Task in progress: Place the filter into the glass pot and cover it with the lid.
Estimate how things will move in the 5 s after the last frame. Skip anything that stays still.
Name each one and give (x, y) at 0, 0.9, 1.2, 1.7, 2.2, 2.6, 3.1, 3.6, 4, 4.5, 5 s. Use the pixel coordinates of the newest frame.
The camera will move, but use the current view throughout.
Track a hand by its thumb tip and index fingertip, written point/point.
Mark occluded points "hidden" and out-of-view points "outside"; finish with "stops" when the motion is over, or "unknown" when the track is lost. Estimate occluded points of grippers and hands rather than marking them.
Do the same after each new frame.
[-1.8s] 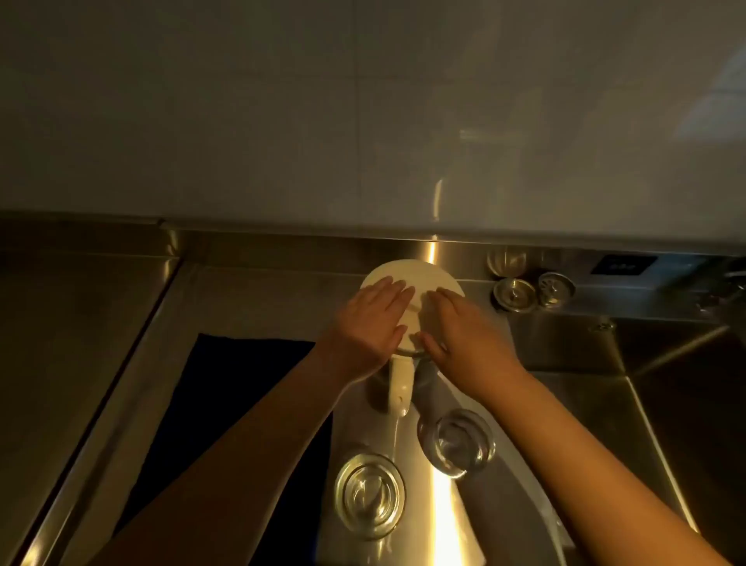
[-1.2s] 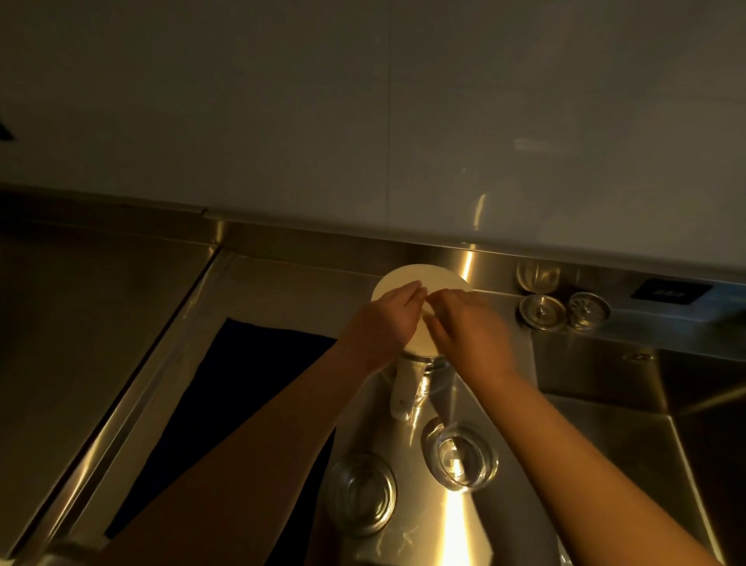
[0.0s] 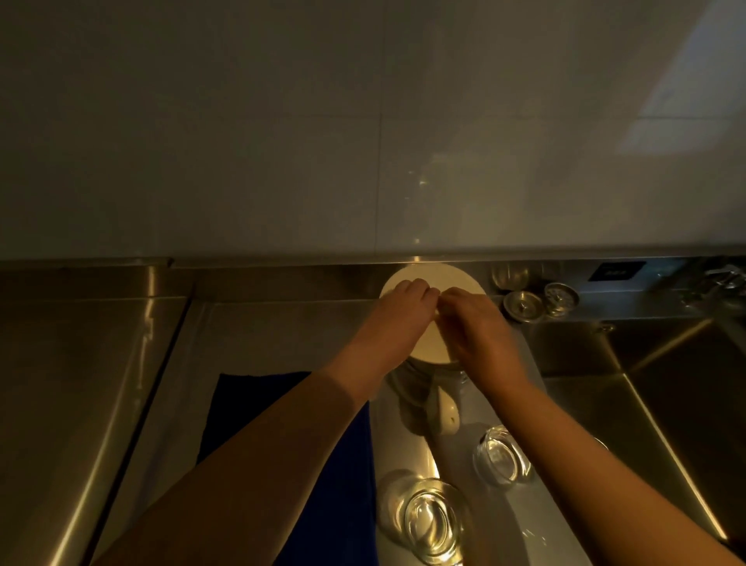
round white lid: (434, 313) (315, 314) (316, 328) (320, 334) stops
glass pot with white handle and base: (434, 376) (434, 376) (434, 376) (434, 376) (434, 376) (434, 376) (434, 376) (434, 376) (434, 376) (430, 350) (427, 355)
left hand: (429, 315)/(440, 285) (313, 318)/(316, 294) (311, 332)/(316, 309) (311, 341)/(320, 316) (315, 343)/(320, 312) (339, 341)/(338, 301) (432, 373)/(440, 334) (436, 384)/(440, 354) (434, 394)/(445, 362) (432, 395)/(446, 360) (423, 395)/(434, 368)
right hand: (440, 319)/(432, 306) (317, 312)/(310, 307) (318, 324)/(314, 322) (324, 330)/(319, 326) (326, 334)/(322, 324) (335, 344)/(335, 311) (439, 397)/(441, 353) (447, 424)/(454, 383) (457, 424)/(453, 383) (470, 398)/(448, 370) (478, 407)/(453, 389)

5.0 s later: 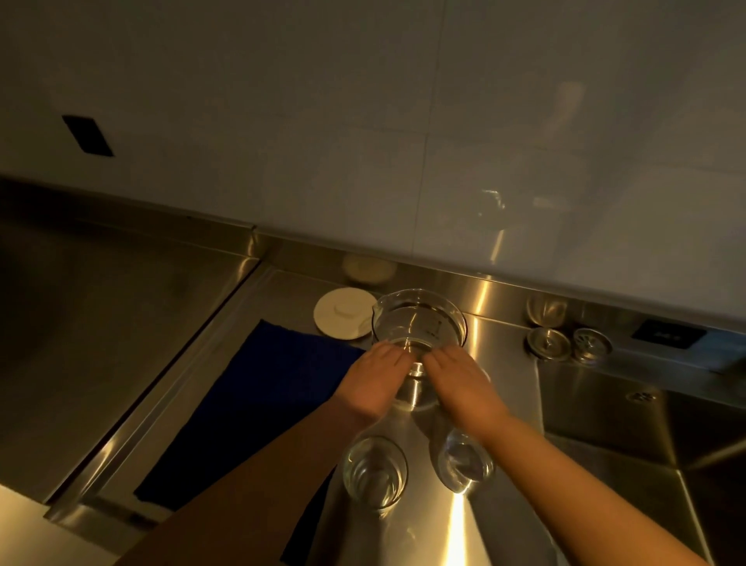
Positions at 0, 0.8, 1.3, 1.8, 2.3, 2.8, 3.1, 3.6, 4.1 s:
glass pot with white handle and base: (418, 340) (417, 346) (419, 346) (419, 347) (411, 346) (391, 344) (380, 344) (367, 347) (353, 341)
left hand: (399, 365)/(417, 348) (408, 367)/(413, 359) (415, 368)/(412, 363) (415, 369)/(411, 364) (407, 368)/(401, 363) (382, 372)/(383, 364) (361, 375)/(361, 375) (336, 374)/(339, 378) (329, 367)/(334, 371)
right hand: (448, 396)/(428, 370) (424, 380)/(433, 375) (418, 380)/(431, 379) (423, 376)/(432, 378) (415, 376)/(421, 373) (394, 393)/(385, 371) (380, 401)/(365, 373) (354, 393)/(341, 373) (353, 375)/(352, 350)

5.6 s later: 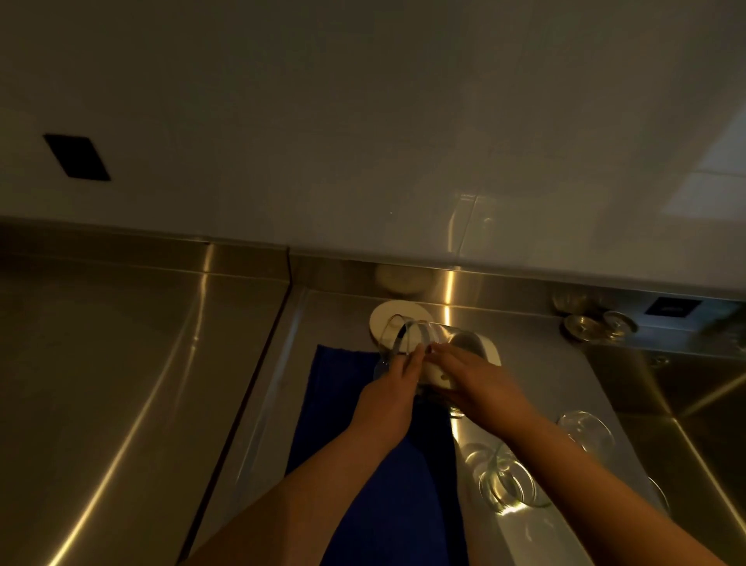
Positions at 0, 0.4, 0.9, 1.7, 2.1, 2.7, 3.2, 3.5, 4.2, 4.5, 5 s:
glass pot with white handle and base: (438, 362) (430, 364) (434, 368) (429, 365) (426, 366) (415, 357) (419, 358) (409, 358) (411, 357) (404, 354) (398, 356)
left hand: (411, 391)/(421, 338) (406, 391)/(408, 340) (444, 388)/(461, 351) (423, 384)/(423, 342) (424, 383)/(433, 332) (402, 347)/(413, 307) (393, 355)/(391, 314) (386, 358)/(384, 315) (385, 352)/(408, 309) (366, 360)/(382, 310) (359, 365)/(376, 315)
right hand: (430, 394)/(425, 354) (431, 405)/(424, 368) (463, 390)/(456, 350) (453, 359)/(438, 322) (434, 332)/(432, 311) (420, 334)/(420, 316) (406, 334)/(403, 308) (405, 339)/(403, 304) (412, 359)/(422, 317) (396, 371)/(398, 325) (396, 377)/(391, 334)

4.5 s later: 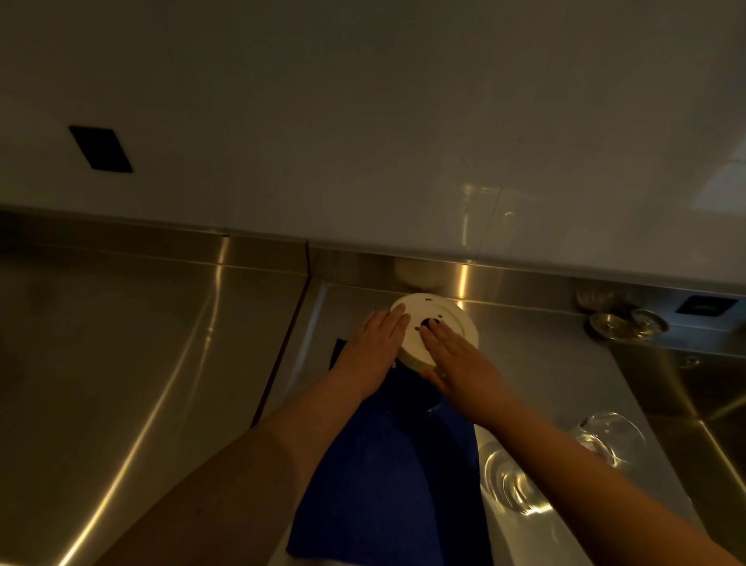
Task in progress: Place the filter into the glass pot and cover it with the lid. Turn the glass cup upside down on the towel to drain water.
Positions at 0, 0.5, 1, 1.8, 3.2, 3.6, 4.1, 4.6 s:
empty glass cup: (610, 442) (610, 442) (610, 442) (620, 446) (611, 398) (542, 392) (431, 459) (440, 496)
left hand: (389, 356)/(405, 305) (382, 360)/(399, 310) (510, 398)/(503, 351) (632, 457)/(618, 404) (623, 417)/(609, 356) (552, 409)/(538, 341) (436, 481)/(422, 406) (442, 522)/(439, 442)
right hand: (421, 368)/(423, 320) (420, 373)/(416, 330) (518, 406)/(517, 360) (618, 466)/(615, 406) (616, 426)/(610, 378) (541, 418)/(537, 366) (417, 497)/(415, 442) (425, 527)/(424, 467)

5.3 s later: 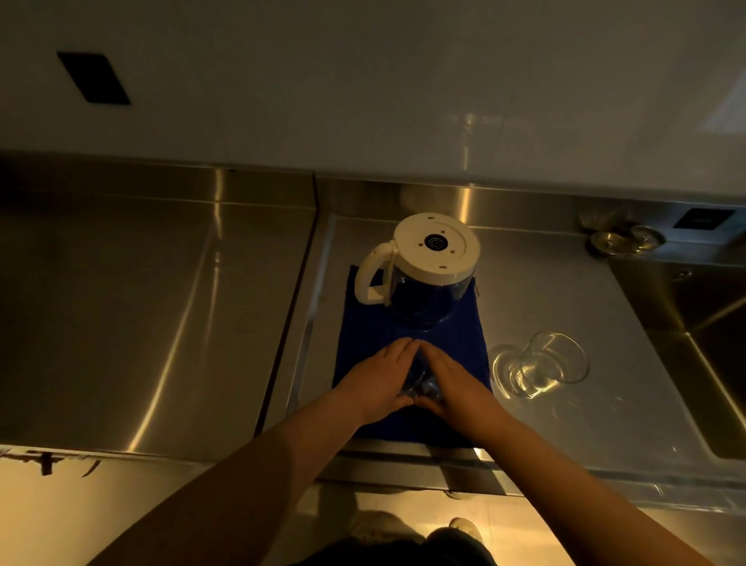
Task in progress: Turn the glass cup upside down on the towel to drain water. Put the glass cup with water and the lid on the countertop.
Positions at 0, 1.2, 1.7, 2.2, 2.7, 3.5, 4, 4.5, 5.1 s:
empty glass cup: (420, 378) (435, 383) (444, 369) (429, 373) (416, 381) (414, 360) stops
glass cup with water: (552, 362) (552, 362) (552, 362) (552, 362) (552, 362) (552, 362) (568, 340) (547, 286) (504, 238)
left hand: (420, 395)/(419, 332) (415, 389)/(436, 340) (431, 383)/(440, 327) (425, 393)/(422, 336) (404, 380)/(410, 333) (531, 375)/(536, 326) (568, 350)/(567, 301) (551, 294)/(547, 254) (507, 252)/(507, 210)
right hand: (407, 399)/(414, 340) (423, 412)/(438, 355) (432, 394)/(444, 338) (419, 389)/(417, 335) (421, 386)/(417, 342) (522, 377)/(539, 332) (560, 354)/(561, 300) (544, 296)/(539, 256) (497, 247)/(498, 213)

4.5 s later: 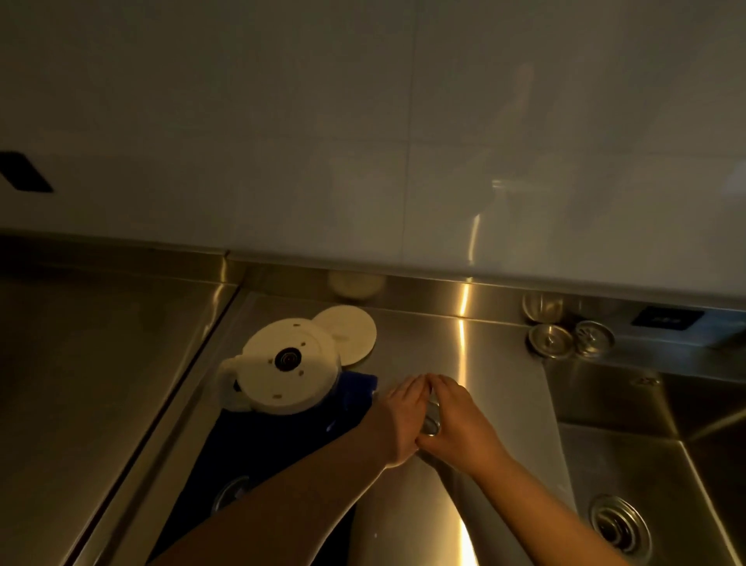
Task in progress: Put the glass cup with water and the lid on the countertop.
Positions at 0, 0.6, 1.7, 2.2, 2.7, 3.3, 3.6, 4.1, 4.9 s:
round white lid: (346, 334) (346, 334) (341, 332) (338, 332) (297, 283) (59, 383) outside outside outside
glass cup with water: (429, 411) (403, 327) (374, 308) (373, 310) (350, 279) (104, 363) outside outside outside
left hand: (430, 423)/(432, 371) (401, 358)/(410, 307) (345, 336)/(361, 327) (339, 335)/(357, 331) (289, 293)/(316, 274) (67, 400)/(86, 351) outside outside outside
right hand: (404, 435)/(415, 377) (385, 354)/(399, 309) (370, 338)/(392, 296) (367, 337)/(392, 294) (348, 310)/(370, 255) (133, 395)/(126, 301) outside outside outside

